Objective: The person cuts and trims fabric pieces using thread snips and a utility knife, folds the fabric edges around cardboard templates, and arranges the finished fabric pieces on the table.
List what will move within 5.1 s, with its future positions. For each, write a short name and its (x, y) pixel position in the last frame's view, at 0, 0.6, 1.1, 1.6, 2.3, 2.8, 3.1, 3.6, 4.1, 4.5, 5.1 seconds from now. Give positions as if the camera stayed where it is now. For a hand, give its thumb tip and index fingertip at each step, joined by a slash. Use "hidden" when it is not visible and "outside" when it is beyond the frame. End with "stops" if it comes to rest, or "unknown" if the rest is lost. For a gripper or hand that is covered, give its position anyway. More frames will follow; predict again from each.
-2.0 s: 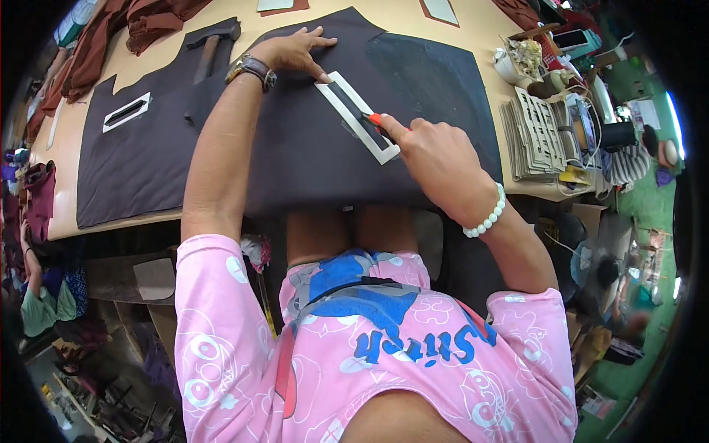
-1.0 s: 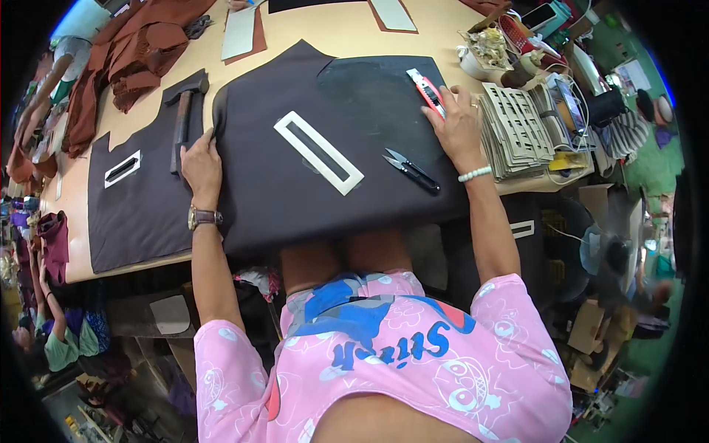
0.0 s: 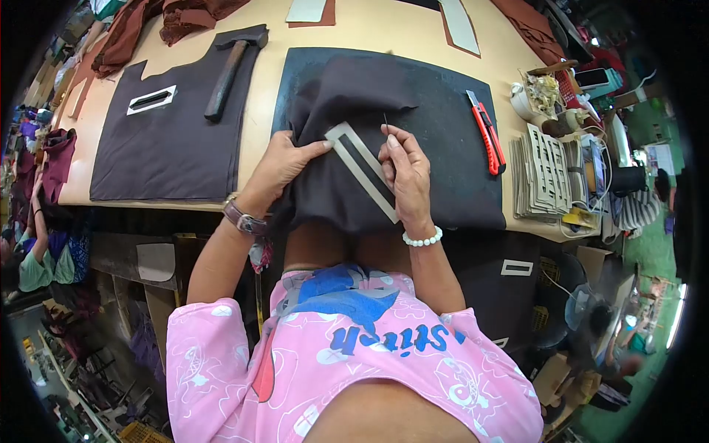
dark fabric piece with slotted cardboard template: (341, 153) (351, 154) (355, 151) (361, 161) (381, 165) (381, 167) (382, 175) (376, 160) (361, 166) (316, 161) (137, 124)
black thread snips: (389, 138) (385, 174) (388, 181) (386, 195) (400, 202) (402, 201) (464, 169) (474, 173) stops
left hand: (331, 142)/(325, 141) (351, 141)/(349, 135) (358, 152)/(361, 144) (358, 158)/(359, 152) (378, 176)/(379, 170) (378, 178)/(379, 170) (374, 170)/(374, 159) (383, 171)/(381, 161) (366, 171)/(370, 157) (262, 126)/(225, 102) (88, 109)/(84, 96)
right hand: (391, 139)/(383, 128) (395, 164)/(390, 169) (391, 169)/(390, 171) (395, 188)/(393, 197) (408, 195)/(408, 201) (411, 202)/(413, 204) (461, 170)/(470, 160) (403, 189)/(405, 174) (380, 138)/(388, 134) (389, 200)/(391, 177) (483, 160)/(489, 150)

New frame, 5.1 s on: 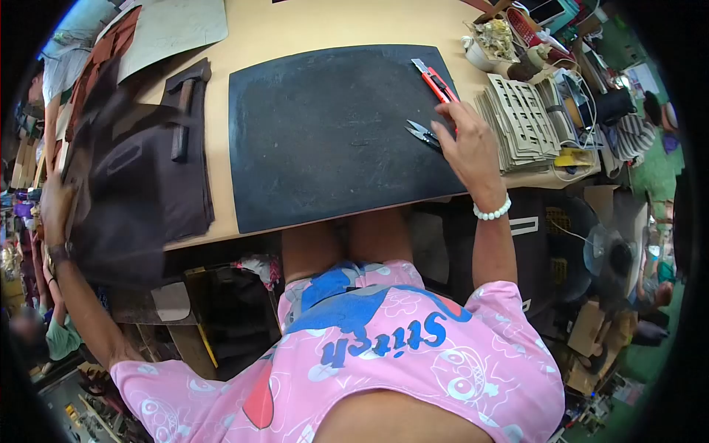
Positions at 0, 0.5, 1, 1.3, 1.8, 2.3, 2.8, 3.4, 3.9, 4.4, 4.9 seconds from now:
dark fabric piece with slotted cardboard template: (116, 183) (245, 163) (281, 195) (278, 203) (272, 198) (269, 188) (263, 193) stops
black thread snips: (427, 136) (415, 140) (330, 185) (326, 191) (321, 190) (326, 188) (318, 187) (323, 192) (332, 192) stops
left hand: (69, 183)/(63, 172) (277, 126)/(287, 130) (278, 162)/(280, 152) (278, 166)/(278, 155) (278, 170)/(281, 162) (288, 168)/(285, 161) (288, 171)/(286, 162) (295, 175)/(289, 166) (303, 175)/(296, 163) (306, 175)/(298, 163) (294, 170)/(299, 171)
right hand: (439, 124)/(442, 111) (412, 141)/(406, 132) (337, 182)/(319, 180) (330, 180)/(327, 177) (329, 179)/(328, 179) (333, 184)/(336, 184) (328, 182)/(325, 185) (331, 179)/(333, 177) (338, 182)/(342, 180) stops

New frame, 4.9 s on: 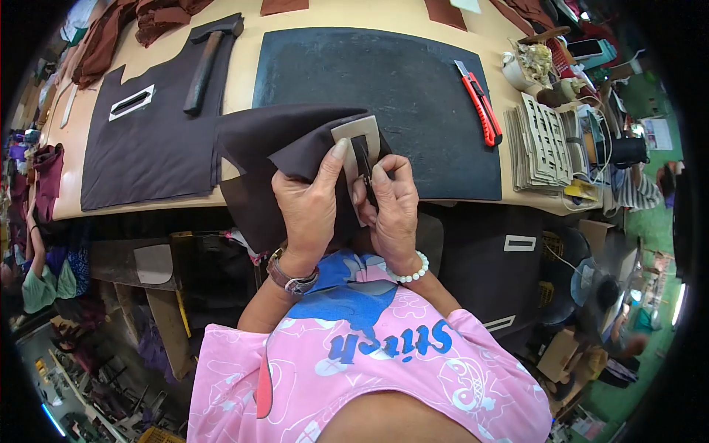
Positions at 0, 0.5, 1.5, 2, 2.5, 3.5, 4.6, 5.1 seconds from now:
dark fabric piece with slotted cardboard template: (301, 164) (308, 155) (314, 157) (315, 157) (321, 167) (328, 162) (333, 137) (338, 155)
black thread snips: (367, 175) (379, 173) (373, 166) (378, 175) (381, 182) (388, 175) (475, 149) (475, 149)
left hand: (338, 142)/(341, 144) (349, 135)/(351, 132) (356, 143)/(356, 137) (354, 134)/(363, 141) (369, 151)/(371, 158) (375, 152)/(372, 140) (373, 129)/(375, 124) (365, 122)/(365, 113)
right hand: (376, 168)/(378, 166) (389, 163)/(388, 163) (381, 159)/(383, 161) (391, 164)/(383, 168) (397, 169)/(389, 170) (396, 168)/(395, 169) (387, 127)/(394, 123) (408, 96)/(414, 86)

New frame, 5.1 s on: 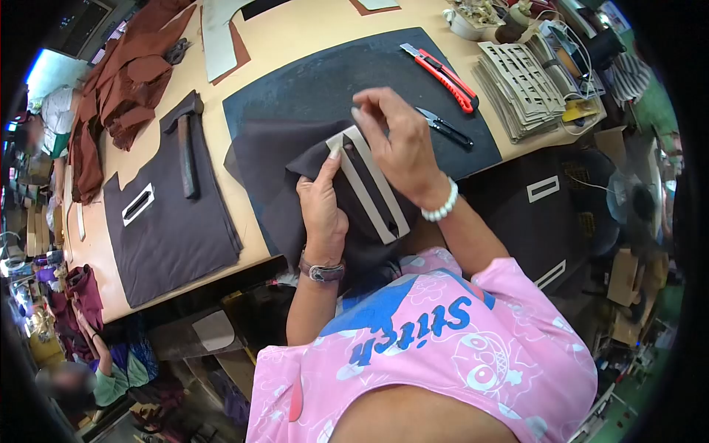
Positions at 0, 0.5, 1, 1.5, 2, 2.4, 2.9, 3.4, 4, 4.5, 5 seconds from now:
dark fabric piece with slotted cardboard template: (327, 190) (330, 185) (351, 196) (353, 193) (353, 197) (351, 198) (345, 192) (341, 190) (343, 190) (339, 196) (250, 131)
left hand: (336, 151)/(334, 142) (263, 176)/(263, 164) (360, 162)/(363, 143) (346, 159)/(350, 150) (345, 160)/(351, 151) (324, 161)/(323, 154) (310, 167)/(302, 155) (310, 166)/(300, 152) (311, 166)/(302, 151) (308, 175)/(298, 155) (308, 157)/(262, 139)
right hand: (360, 113)/(361, 101) (407, 165)/(397, 135) (401, 162)/(388, 139) (412, 166)/(402, 150) (393, 150)/(395, 119) (371, 151)/(376, 111) (339, 151)/(342, 111) (322, 150)/(322, 113) (321, 149)/(322, 104) (321, 170)/(312, 117) (259, 33)/(250, 35)

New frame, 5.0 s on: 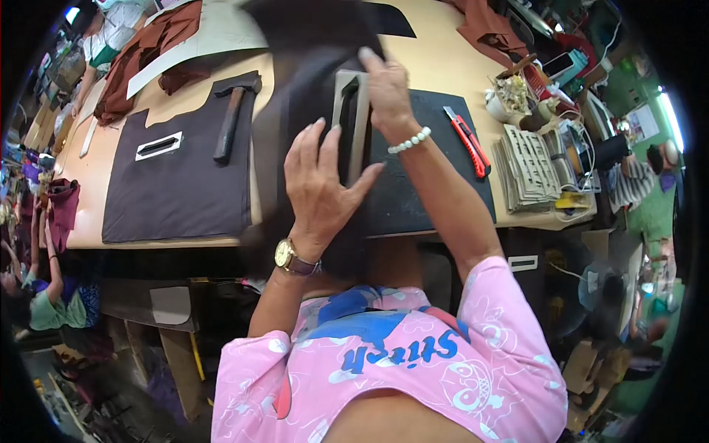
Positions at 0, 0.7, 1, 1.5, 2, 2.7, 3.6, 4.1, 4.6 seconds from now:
dark fabric piece with slotted cardboard template: (316, 122) (370, 164) (355, 156) (363, 163) (357, 162) (346, 168) (334, 171) (349, 164) (277, 131)
left hand: (363, 159)/(338, 129) (380, 203)/(383, 180) (372, 191)/(375, 181) (367, 197)/(375, 189) (360, 198)/(359, 190) (310, 203)/(301, 198) (304, 197)/(296, 180) (322, 131)/(313, 124) (192, 126)/(203, 104)
right hand: (361, 51)/(352, 48) (522, 157)/(528, 145) (410, 180)/(405, 173) (403, 201)/(397, 185) (378, 187)/(380, 161) (373, 189)/(380, 157) (332, 191)/(334, 152) (332, 116)/(328, 96) (357, 78)/(354, 69)

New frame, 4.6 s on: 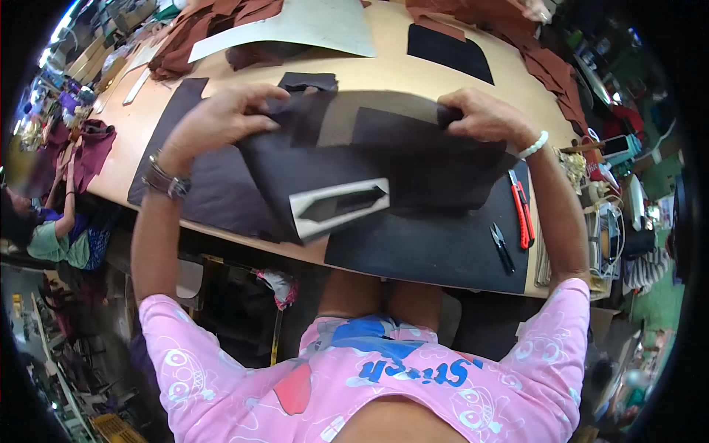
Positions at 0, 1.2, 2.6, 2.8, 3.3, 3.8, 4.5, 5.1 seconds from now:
dark fabric piece with slotted cardboard template: (360, 161) (235, 72) (215, 160) (222, 159) (212, 161) (215, 158) (238, 169) (282, 200)
hammer: (298, 121) (298, 121) (298, 121) (298, 121) (307, 92) (256, 104) (296, 114) (296, 114)
left hand: (269, 125)/(285, 103) (134, 107)/(143, 101) (185, 147)/(164, 133) (256, 116)/(243, 102) (273, 125)/(244, 106) (272, 128)/(245, 106) (265, 120)/(248, 104) (366, 160)/(337, 117)
right hand: (451, 129)/(449, 117) (312, 98)/(294, 84) (274, 228)/(261, 215) (294, 168)/(286, 155) (291, 115)/(313, 92) (264, 148)/(260, 117) (305, 211)/(311, 187) (504, 363)/(505, 360)

